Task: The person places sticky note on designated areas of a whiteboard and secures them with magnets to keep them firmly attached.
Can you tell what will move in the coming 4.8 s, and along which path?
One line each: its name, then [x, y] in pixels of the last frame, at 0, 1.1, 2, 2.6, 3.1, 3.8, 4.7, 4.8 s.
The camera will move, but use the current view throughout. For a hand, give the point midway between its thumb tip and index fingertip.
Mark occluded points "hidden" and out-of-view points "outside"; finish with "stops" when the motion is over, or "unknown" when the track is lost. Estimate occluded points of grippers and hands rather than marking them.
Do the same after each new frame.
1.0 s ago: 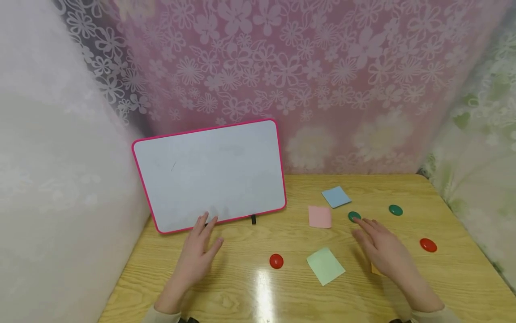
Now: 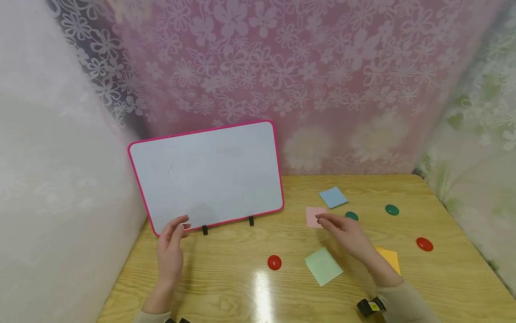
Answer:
pink-framed whiteboard: [210, 179] [210, 179] [209, 183] [210, 183] [210, 182] [216, 181] [232, 177] [234, 177]
left hand: [191, 220] [148, 210] [153, 210] [154, 211] [154, 211] [160, 208] [174, 198] [176, 196]
right hand: [324, 218] [295, 187] [284, 184] [284, 187] [285, 187] [290, 189] [303, 193] [305, 194]

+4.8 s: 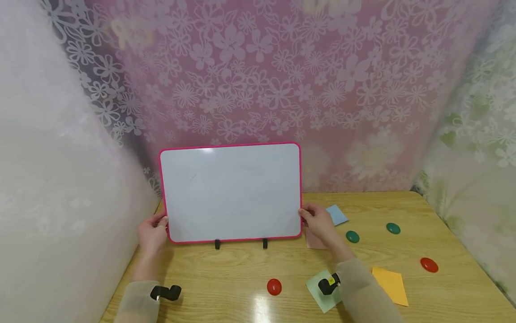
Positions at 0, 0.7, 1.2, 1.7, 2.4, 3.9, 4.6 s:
left hand: [173, 214] [179, 212] [179, 211] [178, 211] [178, 210] [205, 218] [238, 233]
right hand: [304, 211] [311, 213] [310, 212] [311, 212] [309, 214] [329, 230] [343, 237]

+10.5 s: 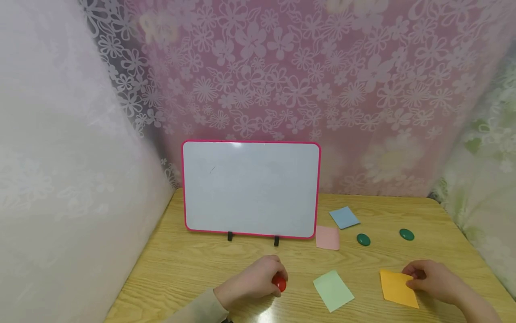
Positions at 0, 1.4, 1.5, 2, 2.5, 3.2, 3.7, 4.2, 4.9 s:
orange sticky note: [398, 288] [382, 274] [380, 272] [370, 261] [361, 255] [349, 249] [333, 247] [322, 242] [316, 240]
round red magnet: [279, 284] [279, 283] [279, 283] [277, 281] [276, 275] [272, 262] [268, 257] [264, 251] [261, 248]
left hand: [289, 288] [290, 287] [290, 287] [288, 286] [287, 278] [283, 264] [278, 258] [274, 252] [271, 249]
right hand: [406, 278] [395, 260] [393, 258] [384, 249] [377, 244] [365, 238] [350, 235] [338, 231] [334, 230]

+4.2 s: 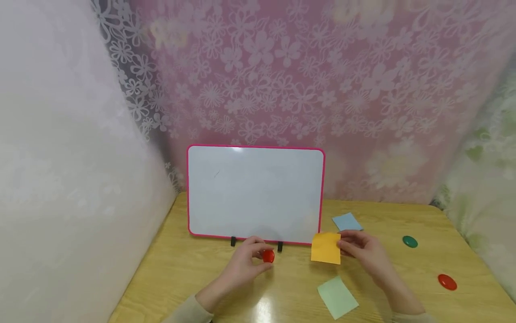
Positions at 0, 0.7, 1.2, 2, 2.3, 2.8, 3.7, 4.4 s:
orange sticky note: [326, 248] [320, 245] [310, 244] [296, 237] [296, 236] [288, 234] [262, 218] [245, 204]
round red magnet: [268, 256] [265, 252] [262, 248] [255, 239] [251, 237] [245, 232] [236, 220] [228, 208]
left hand: [278, 257] [276, 253] [273, 249] [265, 241] [262, 239] [255, 232] [246, 221] [238, 208]
right hand: [342, 237] [338, 235] [328, 234] [315, 229] [314, 228] [305, 226] [278, 210] [261, 197]

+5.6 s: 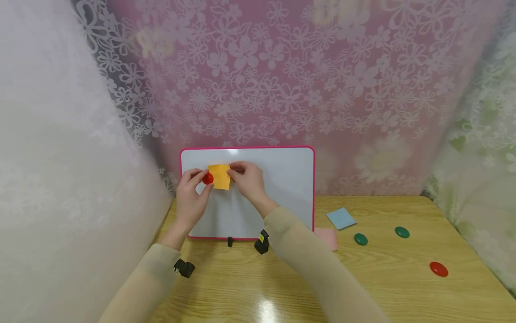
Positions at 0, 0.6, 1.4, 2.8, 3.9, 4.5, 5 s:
round red magnet: [208, 179] [203, 167] [205, 158] [212, 157] stops
left hand: [217, 177] [212, 165] [214, 156] [220, 155] [222, 157] stops
right hand: [234, 169] [227, 162] [228, 160] [229, 160] [230, 160] [232, 161] [237, 164]

